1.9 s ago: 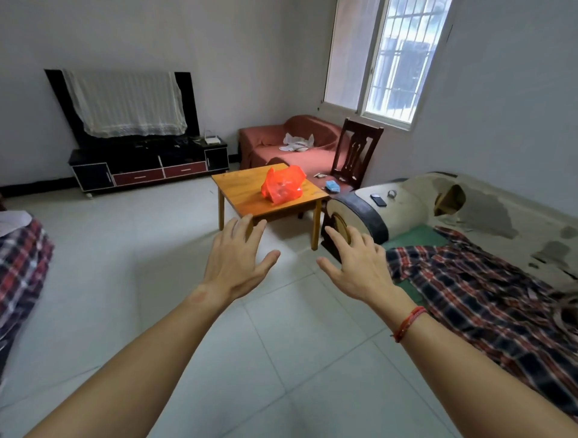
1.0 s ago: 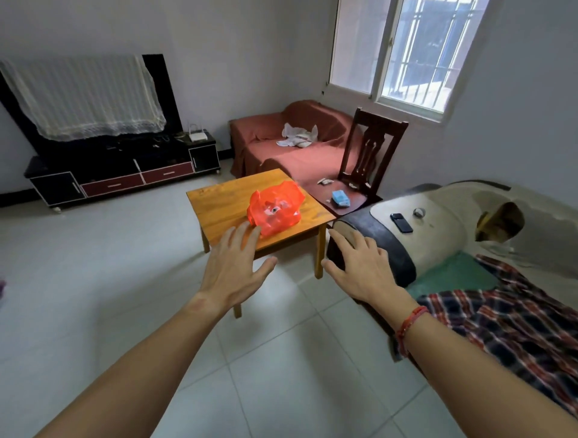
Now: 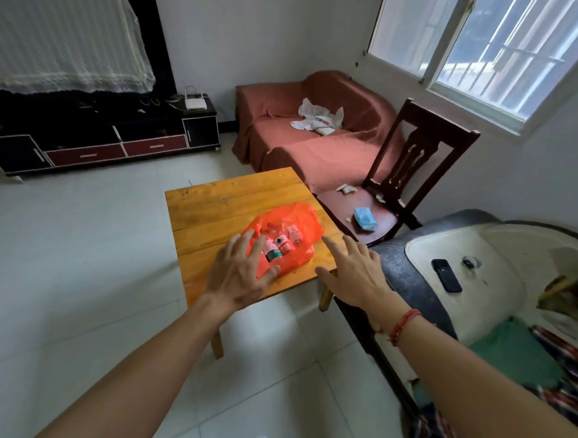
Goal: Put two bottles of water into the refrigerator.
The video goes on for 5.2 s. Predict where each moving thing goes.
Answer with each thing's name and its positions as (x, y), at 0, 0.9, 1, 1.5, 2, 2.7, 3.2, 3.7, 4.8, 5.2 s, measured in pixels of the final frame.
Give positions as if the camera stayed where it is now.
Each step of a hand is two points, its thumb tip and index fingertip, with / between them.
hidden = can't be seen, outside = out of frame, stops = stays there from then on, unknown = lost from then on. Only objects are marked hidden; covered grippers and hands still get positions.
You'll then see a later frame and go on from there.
green-capped water bottle: (271, 250) (271, 250) (271, 250) (271, 250) (271, 250) (271, 250) (271, 248) (270, 236) (294, 207) (295, 199)
red-capped water bottle: hidden (262, 254) (262, 254) (262, 254) (262, 254) (262, 254) (262, 254) (262, 254) (271, 247) (275, 237)
left hand: (279, 265)/(261, 236) (281, 202)/(259, 198) (280, 204)/(258, 199) (286, 214)/(274, 207) (271, 237)/(270, 231) (259, 237)/(257, 236) (252, 247)/(253, 245) (255, 245)/(256, 245) (279, 236)/(267, 236) (284, 237)/(273, 234)
right hand: (316, 266)/(325, 233) (297, 207)/(297, 191) (296, 208)/(295, 193) (291, 211)/(291, 198) (280, 221)/(282, 216) (267, 228)/(266, 231) (252, 236)/(263, 239) (264, 237)/(264, 227) (289, 210)/(289, 199) (288, 202)/(290, 193)

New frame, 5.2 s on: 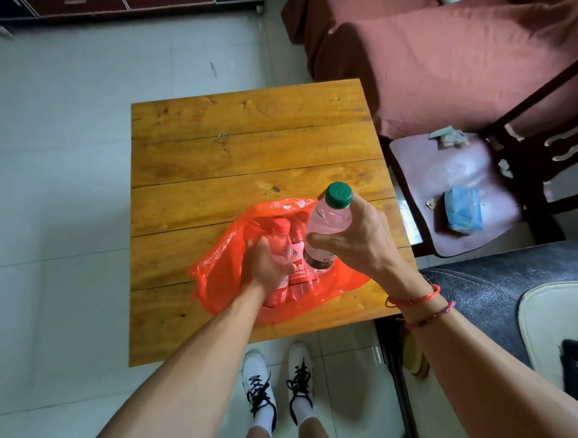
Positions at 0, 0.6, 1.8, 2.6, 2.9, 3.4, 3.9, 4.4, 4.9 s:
green-capped water bottle: (327, 228) (345, 194) hidden hidden hidden hidden hidden hidden hidden
red-capped water bottle: (279, 260) (229, 211) hidden hidden hidden hidden hidden hidden hidden
left hand: (295, 268)/(277, 254) (272, 224)/(229, 167) unknown
right hand: (309, 236)/(322, 206) (313, 204)/(344, 144) unknown

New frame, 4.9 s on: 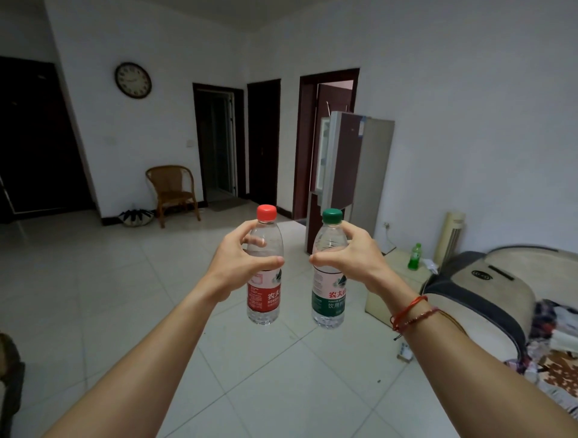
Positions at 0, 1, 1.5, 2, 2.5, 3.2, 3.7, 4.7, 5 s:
green-capped water bottle: (330, 269) (303, 200) (280, 184) (276, 173) (279, 163) (275, 159) (283, 158) (320, 161) (318, 161)
red-capped water bottle: (265, 266) (268, 198) (254, 183) (254, 172) (261, 162) (260, 158) (271, 156) (316, 157) (320, 159)
left hand: (283, 260)/(267, 221) (276, 195)/(269, 178) (261, 180)/(254, 169) (260, 170)/(255, 160) (265, 160)/(261, 152) (264, 156)/(262, 152) (273, 154)/(272, 150) (317, 157)/(320, 154) (320, 158)/(324, 156)
right hand: (311, 258)/(320, 237) (294, 194)/(299, 186) (273, 180)/(278, 175) (270, 169)/(275, 166) (274, 161)/(277, 157) (271, 157)/(274, 155) (281, 157)/(283, 154) (319, 159)/(324, 157) (319, 160)/(323, 158)

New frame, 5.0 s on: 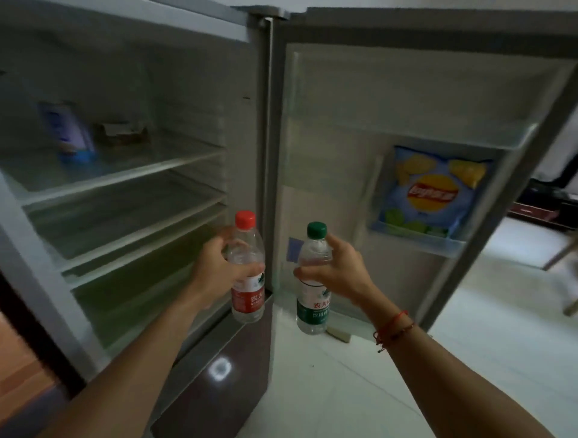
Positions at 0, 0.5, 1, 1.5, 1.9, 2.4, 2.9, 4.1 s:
green-capped water bottle: (314, 280) (381, 294) (352, 269) (345, 269) (377, 285) (395, 296) stops
red-capped water bottle: (247, 269) (311, 269) (301, 252) (307, 259) (335, 271) (361, 285) (361, 289) (357, 292)
left hand: (264, 267)/(248, 242) (327, 270)/(320, 243) (317, 255)/(307, 228) (319, 264)/(313, 241) (349, 276)/(340, 251) (376, 291)/(366, 263) (376, 296)/(369, 269) (372, 294)/(359, 264)
right hand: (296, 274)/(305, 251) (361, 281)/(377, 260) (335, 264)/(349, 242) (329, 270)/(345, 250) (360, 281)/(380, 263) (378, 291)/(398, 275) (375, 292)/(393, 280) (383, 299)/(405, 277)

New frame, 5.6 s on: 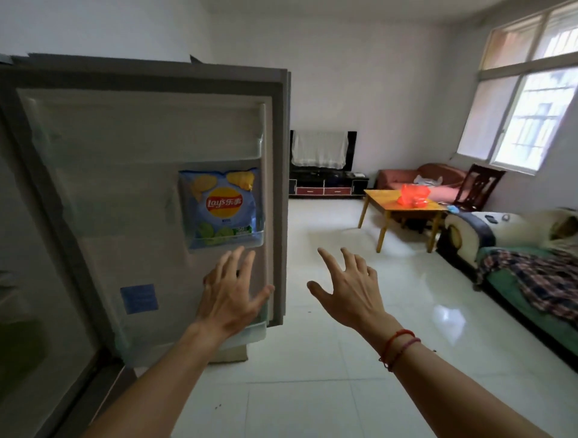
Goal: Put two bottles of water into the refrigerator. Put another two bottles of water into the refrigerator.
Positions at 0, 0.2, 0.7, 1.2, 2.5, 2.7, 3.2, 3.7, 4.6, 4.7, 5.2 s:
left hand: (270, 282)/(250, 252) (308, 283)/(290, 250) (391, 310)/(377, 269) (421, 302)/(401, 260) (429, 233)/(416, 218) (430, 221)/(418, 209) (439, 202)/(429, 193) (438, 189)/(430, 182) (432, 175)/(426, 171) (433, 174)/(427, 171) (438, 170)/(431, 168)
right hand: (310, 280)/(322, 246) (346, 283)/(363, 249) (446, 320)/(478, 283) (477, 312)/(508, 276) (458, 239)/(472, 223) (456, 228)/(468, 213) (459, 210)/(469, 199) (456, 195)/(463, 187) (445, 180)/(451, 175) (446, 179)/(451, 175) (449, 175)/(452, 171)

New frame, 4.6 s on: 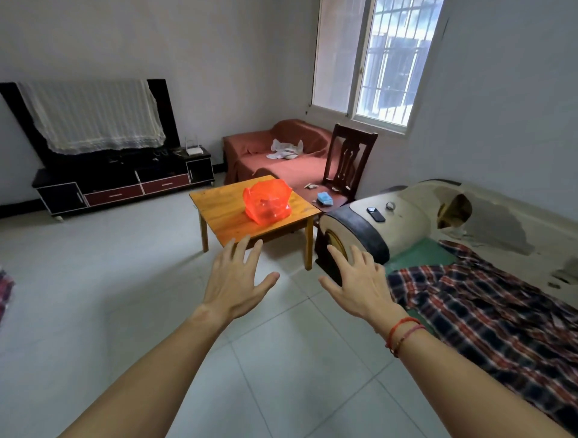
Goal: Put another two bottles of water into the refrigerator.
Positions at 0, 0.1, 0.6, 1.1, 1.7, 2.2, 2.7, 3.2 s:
left hand: (276, 271)/(259, 240) (280, 253)/(262, 228) (292, 198)/(276, 186) (279, 183)/(267, 176) (270, 171)/(262, 168) (269, 173)/(261, 169) (268, 178)/(260, 174) (270, 190)/(265, 195)
right hand: (321, 273)/(331, 242) (320, 255)/(329, 229) (320, 203)/(324, 187) (299, 188)/(303, 175) (285, 175)/(288, 166) (280, 173)/(282, 166) (276, 174)/(278, 169) (271, 181)/(272, 177)

